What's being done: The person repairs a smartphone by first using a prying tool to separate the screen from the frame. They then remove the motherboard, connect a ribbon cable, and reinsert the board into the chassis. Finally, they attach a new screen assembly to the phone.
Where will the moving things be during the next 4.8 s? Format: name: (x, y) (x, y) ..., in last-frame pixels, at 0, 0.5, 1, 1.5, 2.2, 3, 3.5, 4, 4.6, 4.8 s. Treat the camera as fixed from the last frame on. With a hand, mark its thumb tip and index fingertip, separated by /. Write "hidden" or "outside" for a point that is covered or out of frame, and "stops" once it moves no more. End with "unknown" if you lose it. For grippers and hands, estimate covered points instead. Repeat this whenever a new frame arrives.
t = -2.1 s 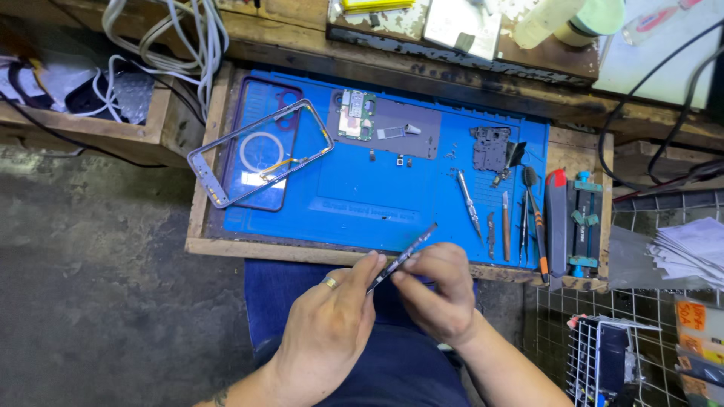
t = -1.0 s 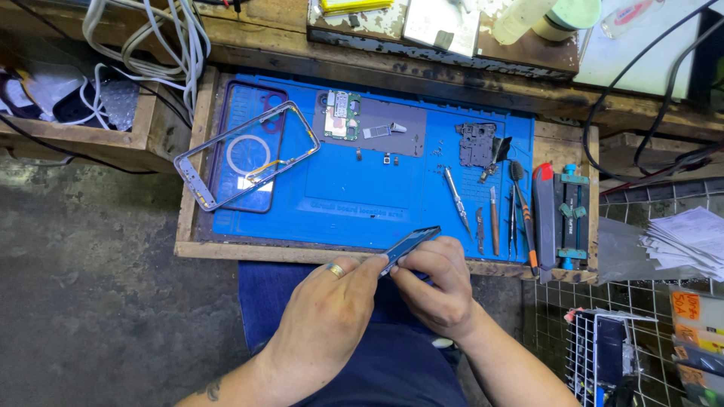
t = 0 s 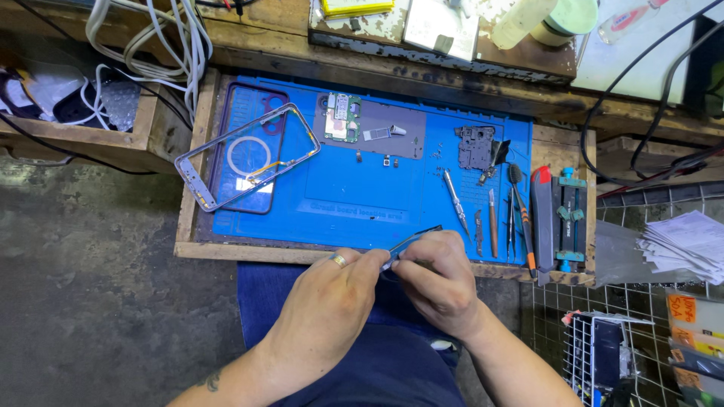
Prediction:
right hand: (399, 274)/(395, 265) (405, 271)/(403, 260) (401, 271)/(397, 259) (402, 271)/(399, 259) (422, 263)/(417, 250) (417, 269)/(411, 256) (430, 261)/(427, 251) (424, 265)/(420, 254) stops

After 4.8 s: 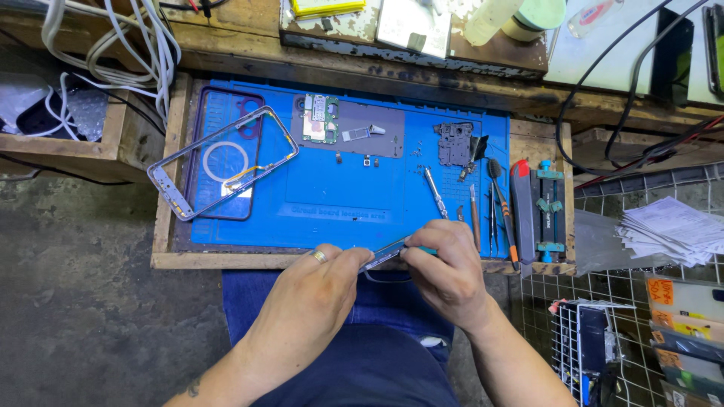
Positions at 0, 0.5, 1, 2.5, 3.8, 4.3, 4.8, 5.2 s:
smartphone chassis with screen: (382, 256) (386, 254) (381, 256) (353, 230) (369, 235) stops
left hand: (350, 280)/(364, 256) (349, 280)/(365, 256) (350, 280)/(364, 255) (320, 247)/(320, 216) (348, 247)/(351, 220) (349, 243)/(350, 213) (349, 246)/(350, 220) (352, 247)/(352, 226)
right hand: (410, 262)/(406, 252) (411, 259)/(407, 251) (407, 262)/(403, 252) (380, 380)/(363, 367) (394, 246)/(396, 216) (375, 261)/(374, 246) (378, 267)/(368, 247) (370, 259)/(368, 247)

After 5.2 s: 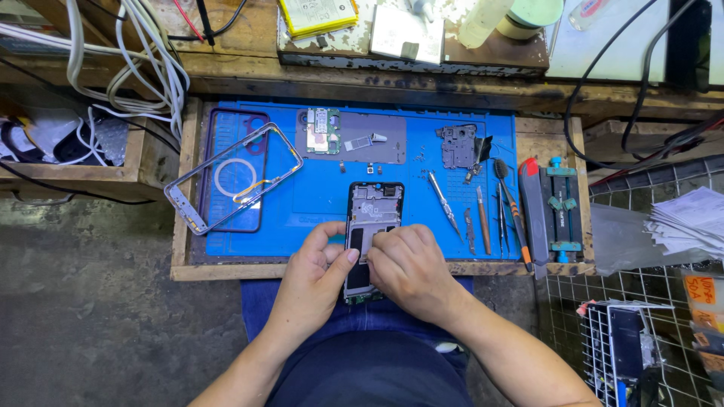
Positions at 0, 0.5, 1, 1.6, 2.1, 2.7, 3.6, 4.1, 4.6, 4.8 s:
smartphone chassis with screen: (371, 239) (373, 236) (367, 238) (362, 230) (360, 226) (328, 235) (343, 243) stops
green motherboard: (322, 130) (322, 130) (322, 130) (322, 130) (322, 130) (322, 130) (322, 130) (322, 130) (322, 130) (309, 123)
left hand: (356, 253)/(355, 232) (358, 252)/(355, 232) (352, 253)/(349, 230) (346, 245)/(345, 222) (345, 240)/(343, 216) (313, 242)/(315, 217) (329, 247)/(318, 222) stops
right hand: (372, 264)/(369, 251) (373, 253)/(380, 245) (457, 235)/(454, 231) (477, 314)/(472, 303) (487, 296)/(491, 306) (476, 299)/(483, 295) (431, 286)/(427, 273) (387, 202)/(386, 191) (319, 151)/(324, 126) (303, 154)/(313, 129)

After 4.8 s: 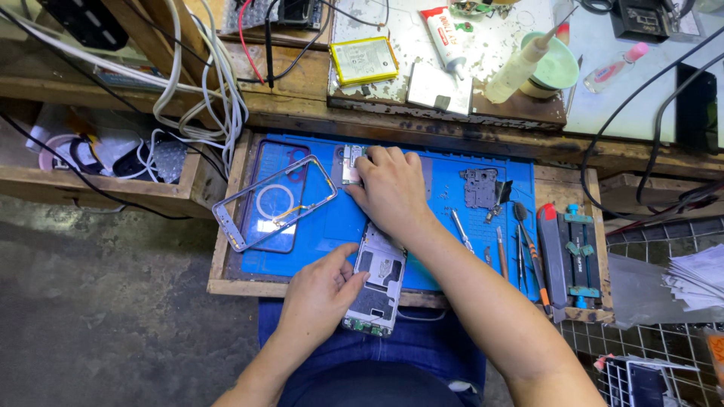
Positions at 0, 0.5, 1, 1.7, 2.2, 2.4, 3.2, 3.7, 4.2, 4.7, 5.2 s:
smartphone chassis with screen: (377, 275) (375, 275) (377, 274) (380, 274) (379, 273) (378, 275) (378, 272) (380, 272) (390, 275) (390, 278) (394, 282)
green motherboard: (355, 165) (359, 156) (404, 191) (431, 261) (426, 245) (426, 246) (426, 250) (427, 233) (399, 242) (399, 246) (400, 250)
left hand: (366, 276)/(356, 249) (364, 276)/(356, 248) (364, 275)/(358, 252) (365, 275)/(361, 252) (362, 274)/(354, 241) (362, 277)/(354, 241) (360, 275)/(356, 243) (362, 282)/(366, 249) (373, 286)/(377, 244) (375, 290)/(379, 250) (380, 296)/(383, 243)
right hand: (348, 190)/(359, 170) (360, 168)/(369, 172) (432, 179)/(424, 183) (439, 246)/(427, 244) (426, 243)/(429, 218) (437, 264)/(440, 236) (438, 275)/(441, 246) (438, 258)/(446, 239) (411, 266)/(415, 244) (411, 269)/(417, 248) (414, 273)/(418, 252)

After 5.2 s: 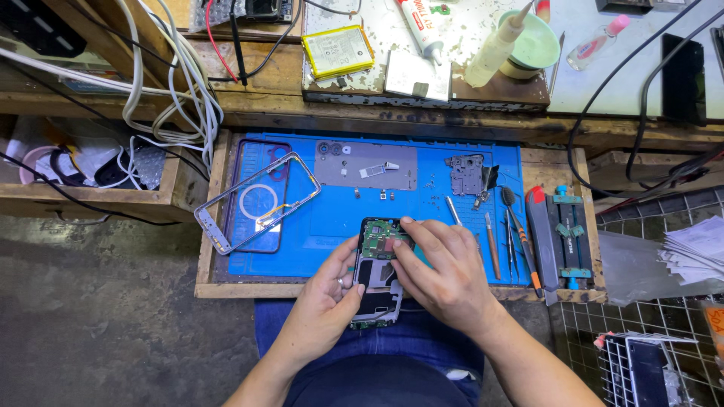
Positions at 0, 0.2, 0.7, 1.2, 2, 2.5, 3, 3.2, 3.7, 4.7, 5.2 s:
smartphone chassis with screen: (378, 272) (378, 273) (378, 272) (378, 273) (375, 284) (372, 282) (372, 277) (373, 280) (378, 281) (380, 297) (378, 297)
green motherboard: (382, 240) (382, 239) (382, 239) (381, 239) (375, 250) (370, 247) (369, 247) (369, 248) (371, 254) (363, 260) (364, 261)
left hand: (364, 288)/(364, 234) (364, 286)/(364, 235) (364, 288)/(366, 233) (364, 287)/(365, 232) (365, 260)/(373, 241) (352, 253)/(358, 238) (351, 254)/(351, 232) (360, 267)/(348, 222) (367, 279)/(357, 228) (365, 286)/(357, 236) (367, 288)/(357, 237)
right hand: (396, 262)/(398, 241) (397, 262)/(398, 241) (397, 262)/(396, 242) (397, 262)/(396, 243) (388, 268)/(386, 251) (417, 268)/(421, 241) (398, 273)/(402, 254) (399, 271)/(400, 240) (401, 278)/(397, 247) (390, 282)/(385, 258) (395, 278)/(394, 268)

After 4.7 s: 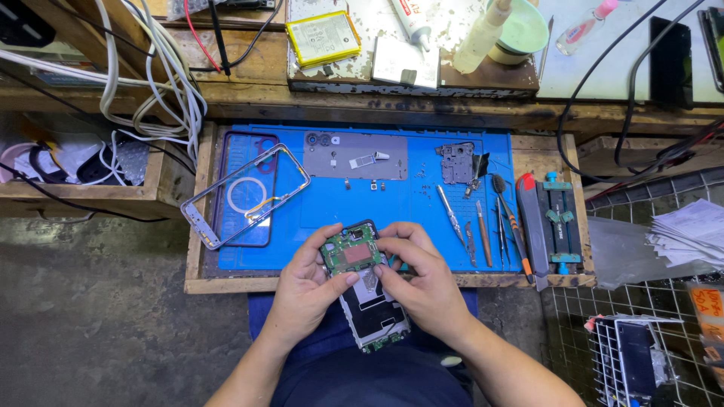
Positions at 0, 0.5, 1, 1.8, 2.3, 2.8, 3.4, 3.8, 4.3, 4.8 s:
smartphone chassis with screen: (369, 287) (368, 288) (366, 285) (367, 287) (367, 289) (367, 291) (365, 318) (370, 330) stops
green motherboard: (351, 251) (352, 252) (353, 249) (355, 250) (355, 252) (357, 255) (365, 279) (370, 293) stops
left hand: (353, 277)/(344, 226) (355, 279)/(344, 227) (354, 275)/(342, 223) (346, 264)/(344, 223) (347, 264)/(346, 226) (349, 266)/(350, 228) (355, 291)/(360, 253) (362, 288)/(369, 275) (378, 302)/(378, 284) (378, 297)/(370, 282)
right hand: (379, 272)/(373, 248) (384, 268)/(382, 258) (390, 266)/(385, 253) (396, 254)/(385, 237) (390, 259)/(383, 237) (391, 258)/(385, 237) (391, 292)/(387, 263) (395, 300)/(391, 274) (401, 290)/(397, 281) (395, 296)/(388, 280)

